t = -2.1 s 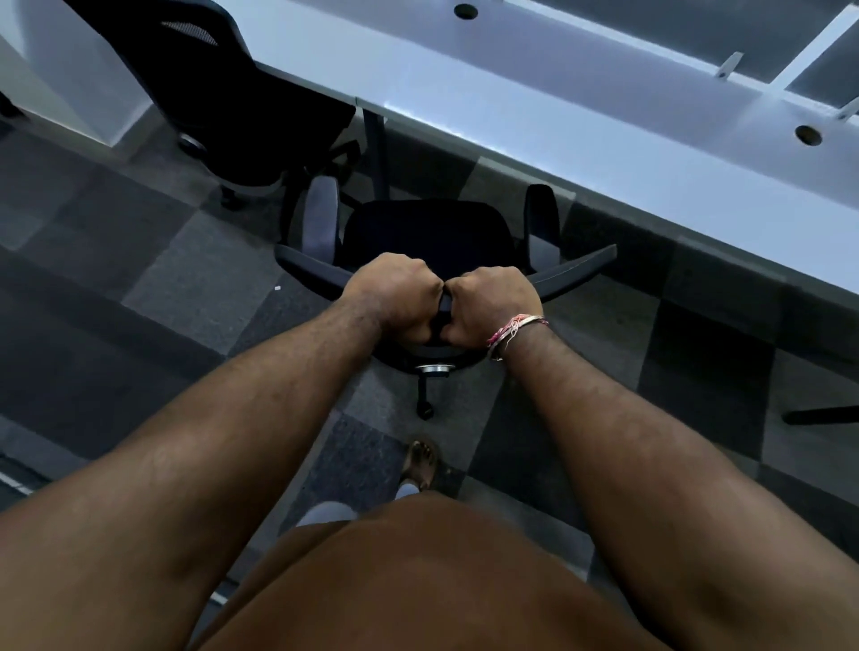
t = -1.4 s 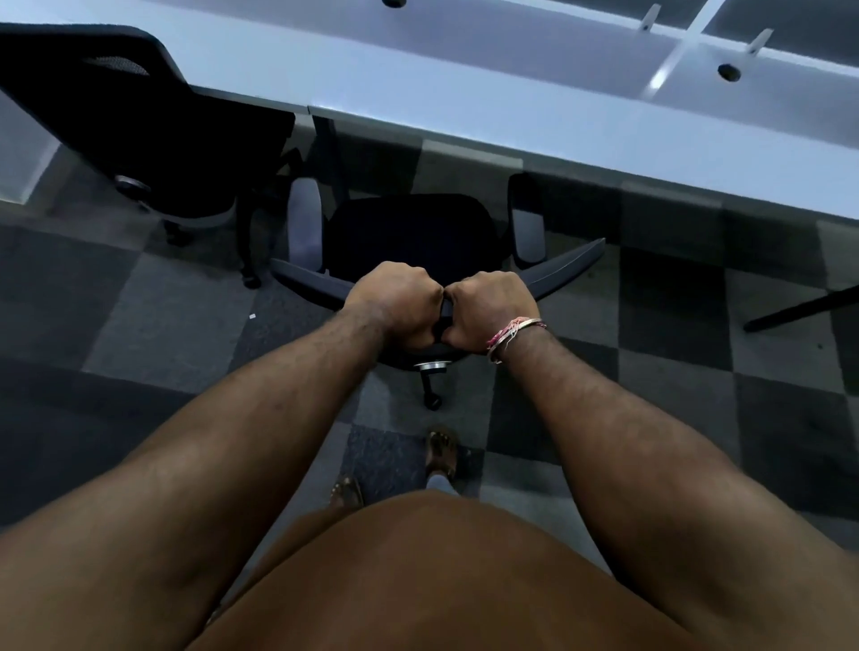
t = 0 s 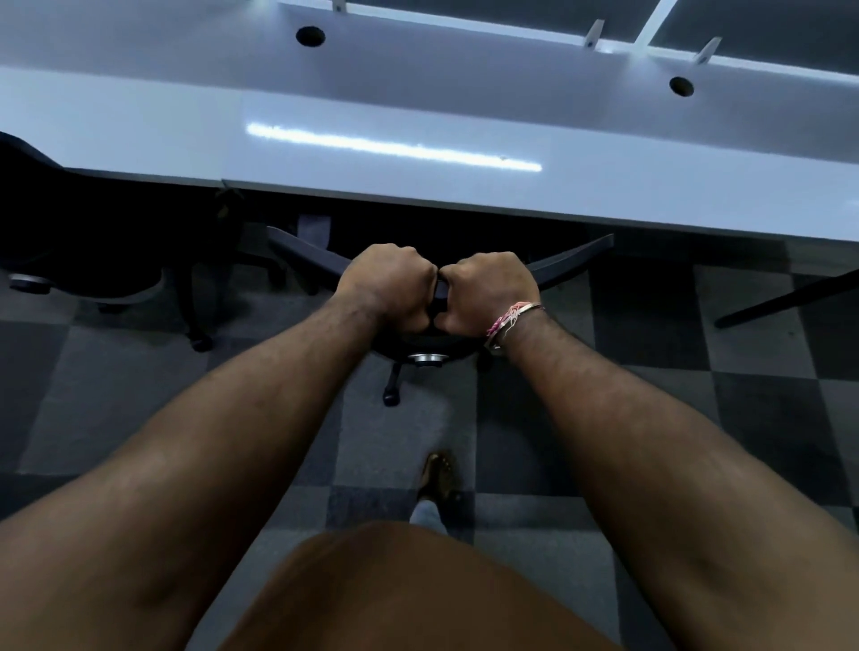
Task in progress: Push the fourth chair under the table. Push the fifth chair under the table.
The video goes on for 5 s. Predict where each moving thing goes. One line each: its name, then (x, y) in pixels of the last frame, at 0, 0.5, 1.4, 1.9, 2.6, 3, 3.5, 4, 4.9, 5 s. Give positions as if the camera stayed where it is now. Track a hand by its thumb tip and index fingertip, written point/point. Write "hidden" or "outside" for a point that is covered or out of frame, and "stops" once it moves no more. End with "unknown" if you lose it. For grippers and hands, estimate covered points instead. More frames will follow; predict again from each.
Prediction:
black mesh office chair: (432, 285) (455, 235) (445, 227) (465, 221) stops
left hand: (424, 302)/(417, 295) (442, 233)/(439, 223) (436, 216)/(434, 205) (525, 223)/(527, 197) outside outside outside outside outside outside
right hand: (439, 311)/(461, 296) (464, 234)/(480, 224) (450, 217)/(466, 207) (534, 234)/(556, 212) outside outside outside outside outside outside

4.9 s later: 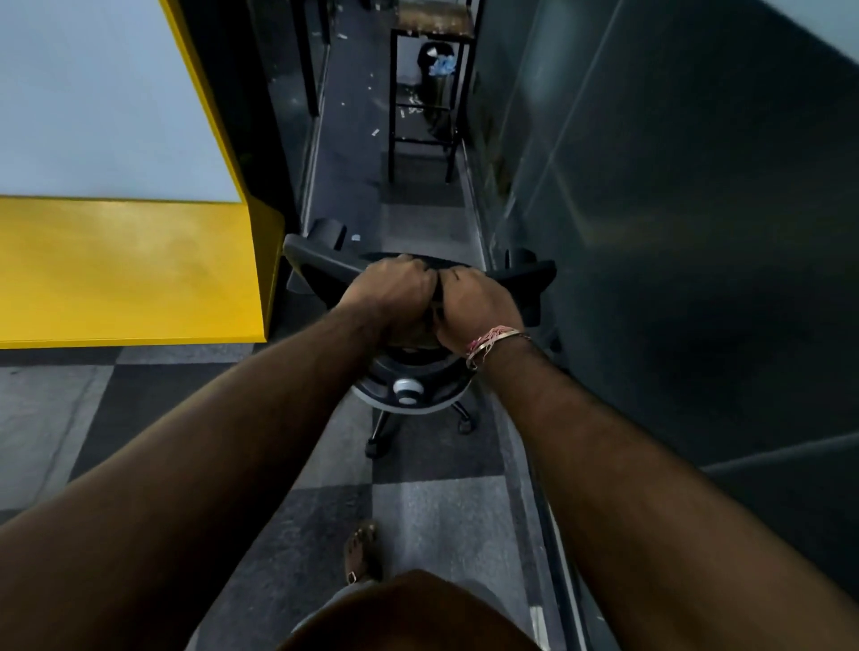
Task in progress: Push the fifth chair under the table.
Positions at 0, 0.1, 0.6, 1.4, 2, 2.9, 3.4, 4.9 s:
black mesh office chair: (419, 329) (417, 328) (413, 321) (388, 403) (314, 569) outside outside outside
left hand: (435, 314)/(425, 284) (430, 301)/(423, 275) (412, 291)/(401, 285) (387, 434)/(373, 439) outside unknown
right hand: (442, 306)/(445, 290) (433, 295)/(437, 281) (408, 290)/(433, 288) (387, 443)/(414, 426) outside unknown

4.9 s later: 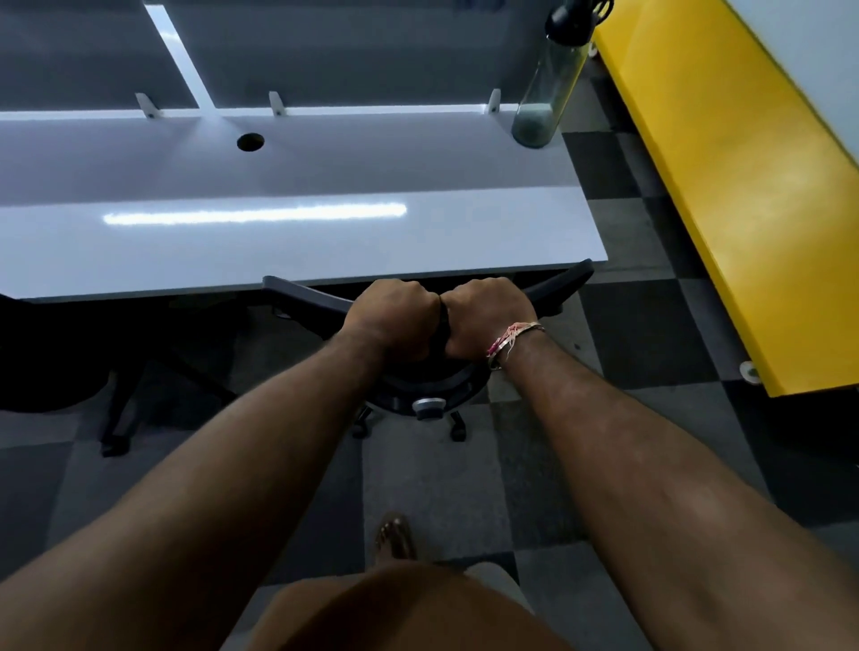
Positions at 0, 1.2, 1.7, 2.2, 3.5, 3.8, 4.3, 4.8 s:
black mesh office chair: (429, 349) (426, 323) (396, 312) (396, 312) hidden hidden hidden hidden
left hand: (425, 325)/(417, 322) (445, 286)/(439, 281) (617, 248)/(605, 229) (793, 207)/(782, 184) outside outside outside outside
right hand: (445, 331)/(457, 323) (466, 282)/(465, 275) (620, 247)/(629, 225) (788, 205)/(796, 184) outside outside outside outside

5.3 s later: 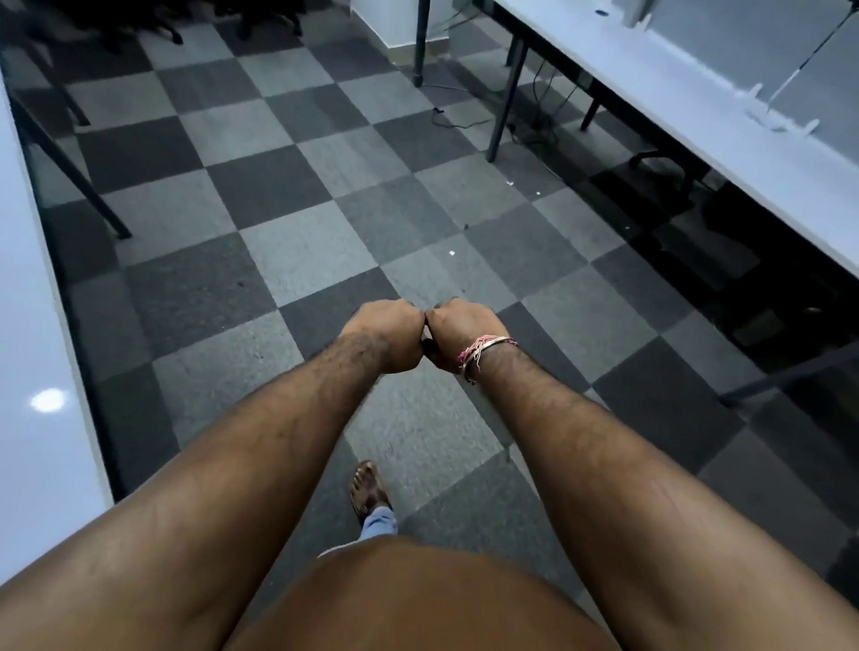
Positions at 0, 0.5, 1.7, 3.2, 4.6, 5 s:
black mesh office chair: (266, 13) (266, 13) (266, 13) (266, 13) outside outside
left hand: (420, 340)/(412, 334) (347, 167)/(344, 166) outside outside outside outside
right hand: (423, 340)/(432, 330) (354, 166)/(358, 161) outside outside outside outside

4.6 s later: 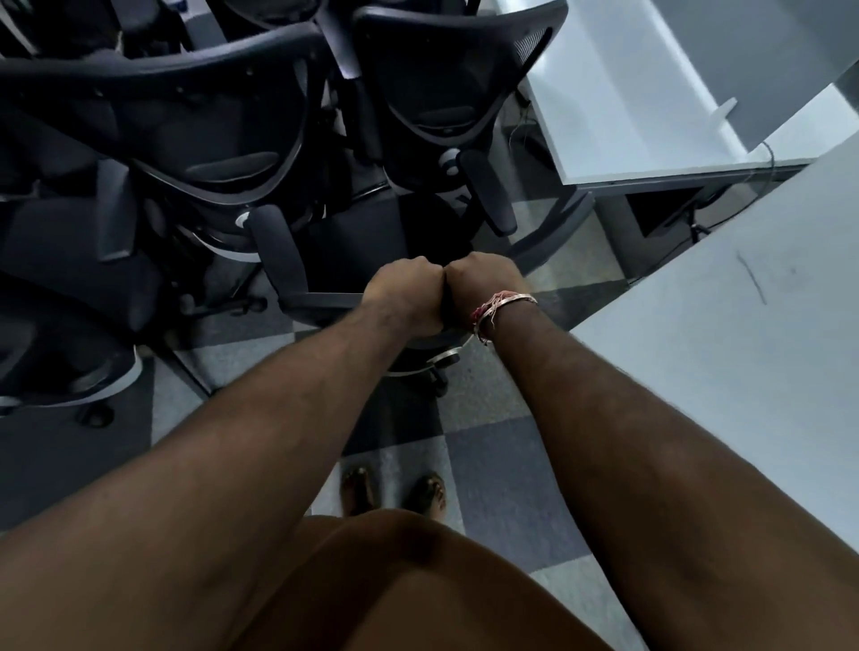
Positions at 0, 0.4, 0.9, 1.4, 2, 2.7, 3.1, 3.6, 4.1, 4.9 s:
black mesh office chair: (416, 275) (406, 286) (421, 309) (453, 400) (454, 504) outside outside outside outside outside
left hand: (435, 306)/(432, 305) (435, 339)/(426, 338) (390, 421)/(377, 424) (366, 601)/(359, 598) outside outside outside outside outside outside
right hand: (457, 287)/(459, 293) (452, 316)/(454, 326) (415, 410)/(419, 423) (385, 600)/(394, 612) outside outside outside outside outside outside

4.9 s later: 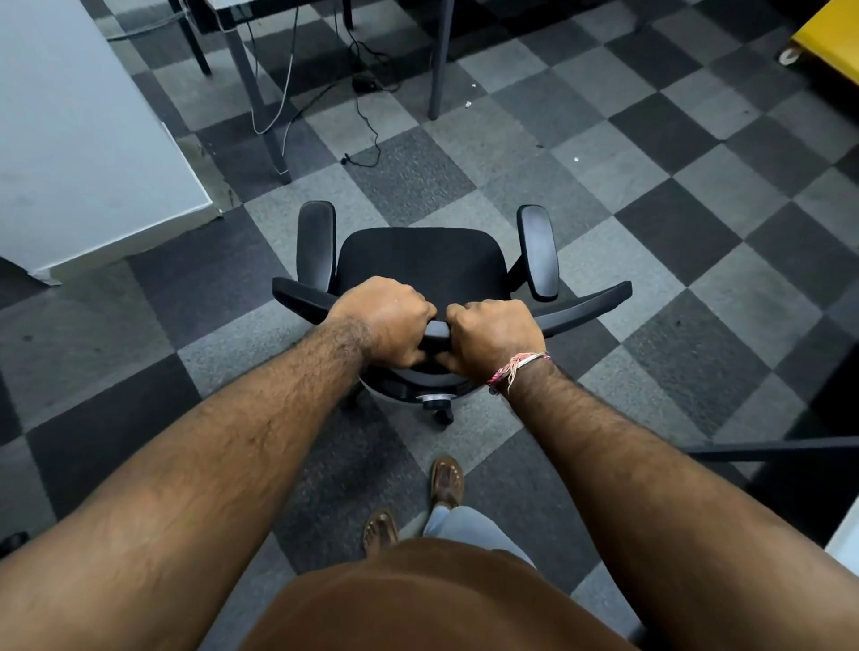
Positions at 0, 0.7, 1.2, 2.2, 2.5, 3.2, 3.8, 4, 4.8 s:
black mesh office chair: (432, 309) (530, 205) (608, 132) (691, 35) (739, 17) outside outside outside outside
left hand: (435, 345)/(419, 324) (517, 231)/(508, 216) (592, 155)/(581, 138) (678, 47)/(674, 39) (721, 28)/(720, 18) outside outside outside outside
right hand: (443, 357)/(468, 334) (525, 246)/(550, 229) (591, 163)/(615, 154) (683, 49)/(699, 52) (728, 30)/(743, 31) outside outside outside outside

